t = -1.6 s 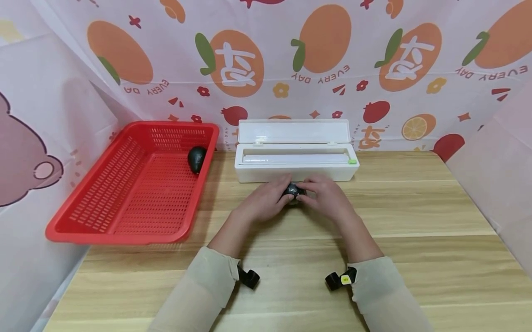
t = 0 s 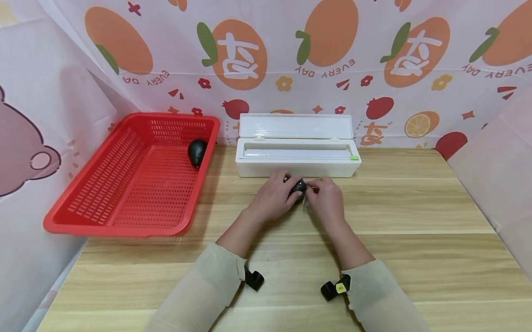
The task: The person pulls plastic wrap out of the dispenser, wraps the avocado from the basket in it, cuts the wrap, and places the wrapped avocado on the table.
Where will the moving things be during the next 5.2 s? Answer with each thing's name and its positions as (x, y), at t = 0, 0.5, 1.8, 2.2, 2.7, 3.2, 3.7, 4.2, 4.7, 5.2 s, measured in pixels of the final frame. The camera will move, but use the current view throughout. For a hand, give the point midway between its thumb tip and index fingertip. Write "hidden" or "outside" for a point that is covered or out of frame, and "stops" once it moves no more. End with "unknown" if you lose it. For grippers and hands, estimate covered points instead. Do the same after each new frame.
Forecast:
dark avocado in plastic wrap: (298, 187) (291, 184) (296, 192) (298, 192) (298, 190) (300, 194) (306, 195) (307, 197) (307, 200) (307, 195)
left hand: (288, 185) (280, 175) (286, 186) (271, 177) (278, 163) (280, 166) (283, 169) (289, 181) (293, 185) (297, 189)
right hand: (294, 186) (289, 186) (282, 185) (287, 181) (284, 182) (284, 177) (291, 178) (291, 178) (294, 179) (298, 179)

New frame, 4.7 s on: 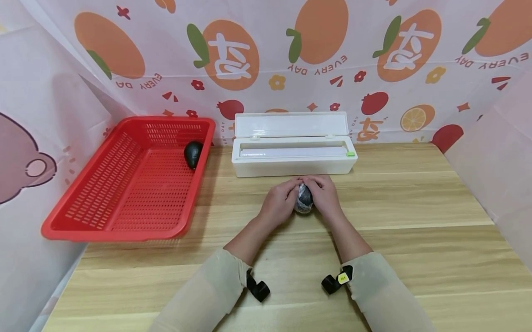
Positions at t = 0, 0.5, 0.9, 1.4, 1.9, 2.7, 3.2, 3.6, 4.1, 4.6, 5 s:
dark avocado in plastic wrap: (303, 198) (304, 193) (301, 195) (295, 191) (288, 189) (291, 189) (304, 193) (309, 191) (300, 179) stops
left hand: (289, 183) (293, 188) (287, 184) (279, 177) (270, 175) (274, 174) (288, 180) (289, 180) (282, 177) stops
right hand: (290, 178) (294, 177) (289, 178) (286, 175) (273, 185) (278, 176) (302, 165) (313, 170) (289, 171) (285, 178) (285, 180)

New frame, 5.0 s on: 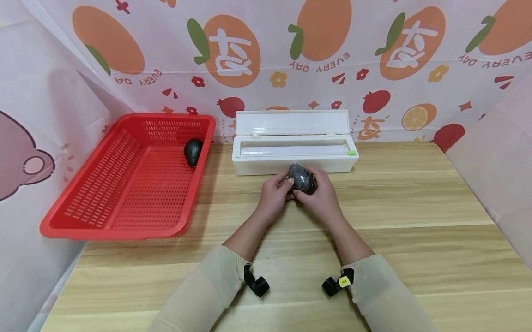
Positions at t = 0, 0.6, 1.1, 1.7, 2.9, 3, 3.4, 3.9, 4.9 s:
dark avocado in plastic wrap: (302, 179) (307, 180) (315, 183) (344, 187) (368, 160) (367, 159) (366, 161) (364, 163) hidden
left hand: (279, 175) (283, 177) (291, 182) (284, 178) (236, 146) (232, 149) (237, 155) (233, 154) (230, 151)
right hand: (286, 179) (291, 179) (299, 182) (328, 185) (355, 155) (355, 154) unknown

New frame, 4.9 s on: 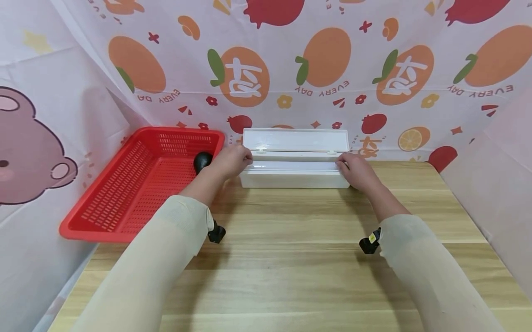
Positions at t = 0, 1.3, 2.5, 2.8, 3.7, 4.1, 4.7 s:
left hand: (238, 163) (238, 157) (235, 152) (237, 151) (237, 145) stops
right hand: (324, 164) (319, 164) (323, 158) (322, 157) (318, 153) stops

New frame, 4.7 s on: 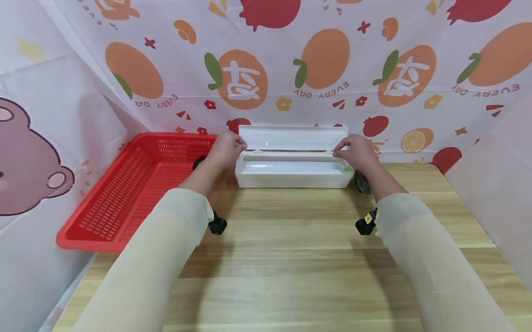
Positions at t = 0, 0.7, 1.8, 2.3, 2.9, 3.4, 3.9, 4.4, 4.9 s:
clear plastic wrap sheet: (291, 158) (291, 153) (292, 147) (293, 145) (294, 139) (294, 135) (294, 131) (295, 127) (295, 122)
left hand: (233, 148) (230, 143) (227, 128) (227, 122) (224, 110) (222, 99) (221, 89) (220, 79) (217, 68)
right hand: (321, 154) (323, 147) (328, 136) (331, 130) (334, 118) (336, 106) (340, 97) (344, 87) (347, 76)

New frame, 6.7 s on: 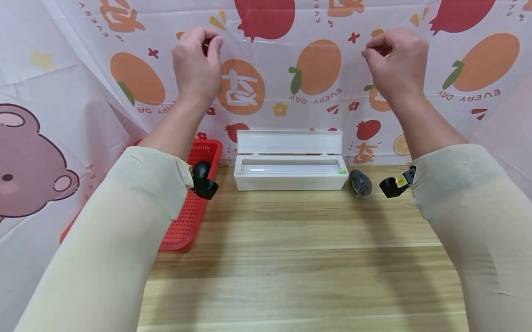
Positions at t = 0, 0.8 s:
left hand: (205, 34) (199, 23)
right hand: (353, 39) (358, 26)

